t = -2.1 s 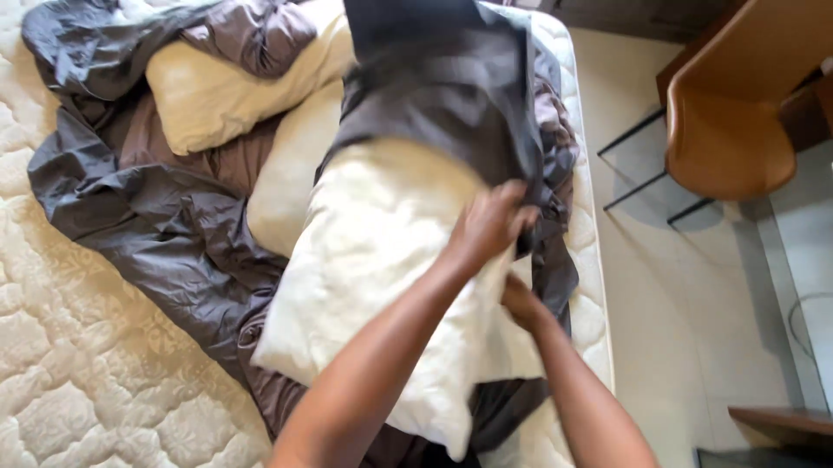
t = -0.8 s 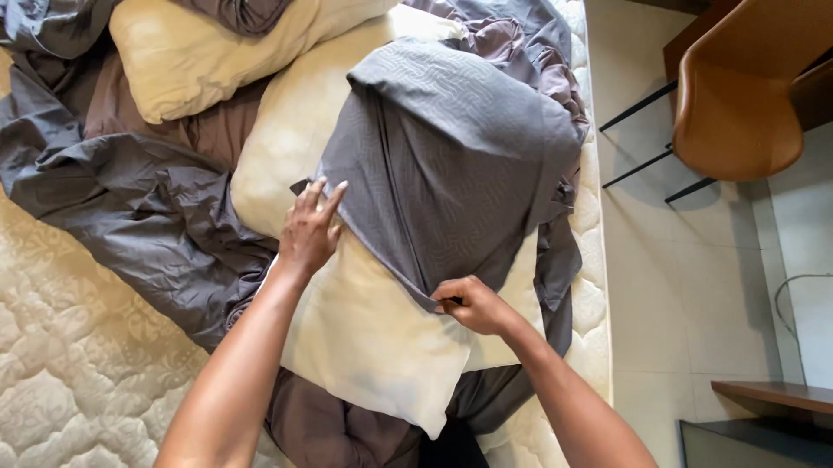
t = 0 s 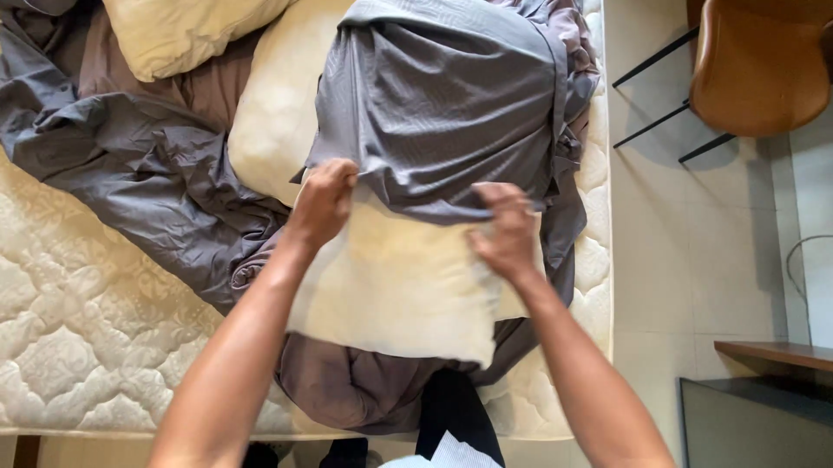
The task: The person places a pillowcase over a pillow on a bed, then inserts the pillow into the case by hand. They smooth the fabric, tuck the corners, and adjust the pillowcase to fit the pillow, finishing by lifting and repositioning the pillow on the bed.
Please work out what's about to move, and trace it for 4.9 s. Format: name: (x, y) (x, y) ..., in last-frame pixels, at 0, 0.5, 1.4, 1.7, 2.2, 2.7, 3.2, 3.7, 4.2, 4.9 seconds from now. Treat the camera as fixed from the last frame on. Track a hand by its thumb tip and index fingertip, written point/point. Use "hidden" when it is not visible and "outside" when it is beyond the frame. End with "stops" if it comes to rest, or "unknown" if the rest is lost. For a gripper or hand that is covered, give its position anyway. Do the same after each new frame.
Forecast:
dark grey pillowcase: (442, 110) (435, 142) (432, 136) (430, 134) (438, 158) (458, 148) (455, 145) (448, 170) (445, 176) (416, 145)
cream white pillow: (404, 260) (394, 275) (384, 292) (391, 286) (396, 302) (452, 298) (449, 303) (462, 316) (453, 331) (450, 309)
left hand: (350, 183)/(353, 178) (312, 241)/(305, 215) (332, 216)/(321, 202) (336, 227)/(338, 221) (337, 239)/(322, 224) (365, 243)/(359, 229) (359, 221)/(354, 223) (371, 310)/(372, 312) (375, 283)/(380, 280) (336, 225)/(328, 217)
right hand: (477, 228)/(482, 186) (488, 268)/(490, 252) (387, 269)/(383, 253) (471, 262)/(470, 251) (475, 264)/(475, 259) (516, 243)/(530, 200) (453, 268)/(443, 264) (462, 249)/(453, 241) (374, 133)/(382, 93) outside

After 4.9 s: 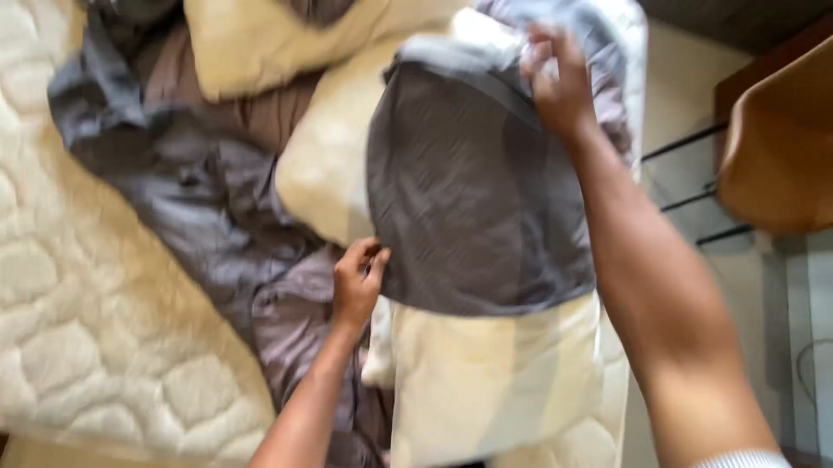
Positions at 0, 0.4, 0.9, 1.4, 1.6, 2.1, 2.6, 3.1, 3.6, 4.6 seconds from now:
dark grey pillowcase: (475, 189) (477, 197) (481, 195) (480, 191) (466, 187) (488, 208) (496, 225) (500, 235) (479, 261) (488, 182)
cream white pillow: (488, 351) (488, 352) (481, 328) (478, 348) (469, 342) (477, 373) (495, 383) (491, 373) (481, 397) (426, 329)
left hand: (385, 253)/(379, 244) (400, 324)/(384, 293) (389, 321)/(388, 316) (389, 316)/(382, 293) (432, 319)/(427, 268) (428, 325)/(442, 323) (451, 352)/(465, 337) (448, 296)/(464, 281) (396, 317)/(367, 293) (508, 265)/(521, 254)
right hand: (536, 60)/(538, 38) (532, 377)/(577, 326) (525, 245)/(537, 241) (553, 279)/(562, 279) (559, 281)/(555, 259) (538, 335)/(534, 314) (521, 261)/(513, 256) (509, 307)/(513, 285) (526, 324)/(542, 298) (580, 280)/(591, 267)

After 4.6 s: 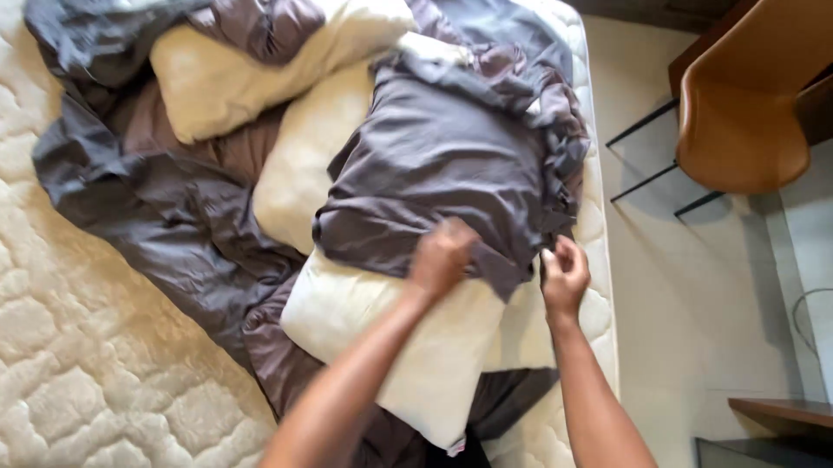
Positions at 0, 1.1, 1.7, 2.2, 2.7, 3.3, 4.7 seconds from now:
dark grey pillowcase: (436, 175) (432, 184) (443, 214) (454, 168) (456, 176) (455, 190) (461, 221)
cream white pillow: (397, 325) (396, 348) (397, 368) (463, 319) (436, 345) (471, 338) (440, 384)
left hand: (463, 251)/(474, 238) (348, 283)/(351, 252) (356, 267)/(359, 265) (400, 303)/(374, 276) (396, 277)/(399, 270) (427, 287)/(430, 256) (336, 365)/(334, 362)
right hand: (540, 257)/(549, 243) (436, 261)/(434, 261) (496, 295)/(499, 271) (493, 285)/(489, 238) (459, 349)/(453, 330) (559, 315)/(558, 315) (495, 379)/(490, 366)

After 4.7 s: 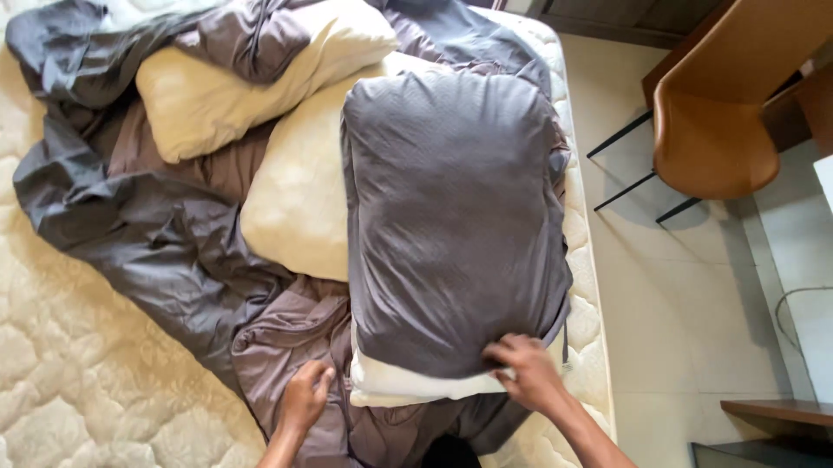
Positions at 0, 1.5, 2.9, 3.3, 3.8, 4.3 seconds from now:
dark grey pillowcase: (453, 221) (461, 127) (435, 197) (417, 207) (440, 179) (426, 189)
cream white pillow: (436, 383) (407, 237) (406, 342) (393, 347) (413, 327) (412, 336)
left hand: (331, 369)/(329, 366) (374, 306)/(371, 287) (344, 307)/(344, 292) (318, 282)/(322, 273) (347, 307)/(349, 301) (353, 322)/(357, 314)
right hand: (491, 376)/(485, 364) (472, 226)/(479, 201) (475, 348)/(473, 336) (457, 421)/(442, 429) (472, 310)/(475, 278) (409, 367)/(388, 334)

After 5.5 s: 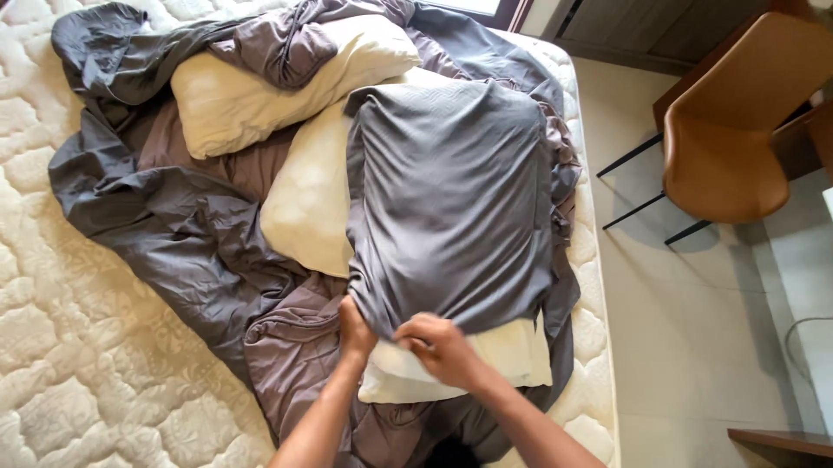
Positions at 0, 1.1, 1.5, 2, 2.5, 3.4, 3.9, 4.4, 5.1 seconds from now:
dark grey pillowcase: (449, 205) (449, 208) (475, 165) (453, 250) (502, 253) (465, 253) (466, 253) (474, 213) (527, 137)
cream white pillow: (462, 348) (429, 346) (439, 267) (471, 165) (477, 155) (452, 161) (462, 154) (536, 177) (542, 40)
left hand: (378, 299)/(374, 297) (335, 286)/(337, 282) (386, 186)/(394, 185) (418, 289)/(440, 269) (432, 167)/(428, 168) (412, 246)/(414, 240) (417, 205)/(428, 199) (429, 196)/(442, 178) (338, 110)/(367, 86)
right hand: (405, 344)/(400, 338) (529, 329)/(521, 317) (449, 350)/(474, 292) (558, 168)/(549, 120) (538, 167)/(533, 116) (547, 150)/(531, 121) (507, 253)/(522, 208) (553, 276)/(543, 265) (728, 89)/(713, 92)

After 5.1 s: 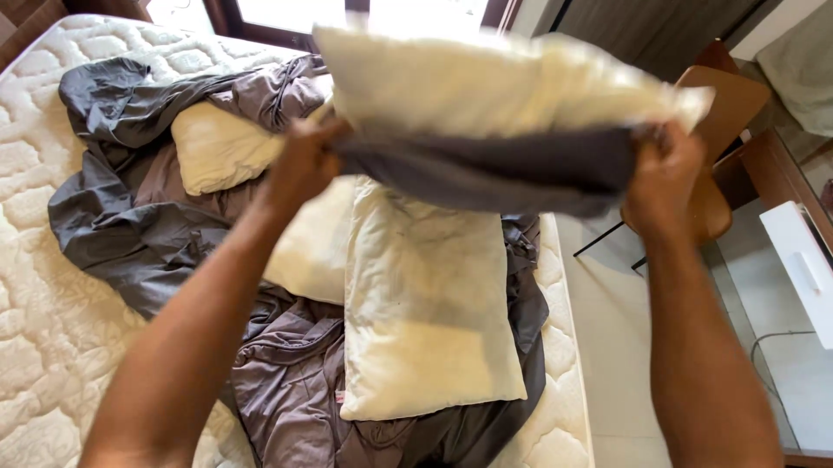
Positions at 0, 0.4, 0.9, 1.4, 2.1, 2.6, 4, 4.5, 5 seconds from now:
dark grey pillowcase: (488, 169) (412, 176) (355, 211) (333, 262) (348, 162) (336, 191) (317, 242) (311, 240) (312, 245)
cream white pillow: (495, 94) (429, 66) (340, 91) (300, 168) (352, 10) (333, 49) (312, 145) (292, 127) (305, 135)
left hand: (332, 148)/(356, 129) (225, 91)/(243, 78) (176, 132)/(164, 123) (74, 240)/(103, 212) (76, 63)/(84, 30) (110, 134)/(123, 107) (86, 127)/(88, 139) (259, 209)/(217, 146) (203, 205)/(201, 181)
right hand: (642, 130)/(631, 133) (573, 173)/(561, 128) (580, 123)/(557, 108) (501, 229)/(509, 202) (584, 76)/(573, 76) (539, 148)/(544, 142) (513, 161)/(520, 124) (459, 196)/(444, 177) (453, 225)/(437, 205)

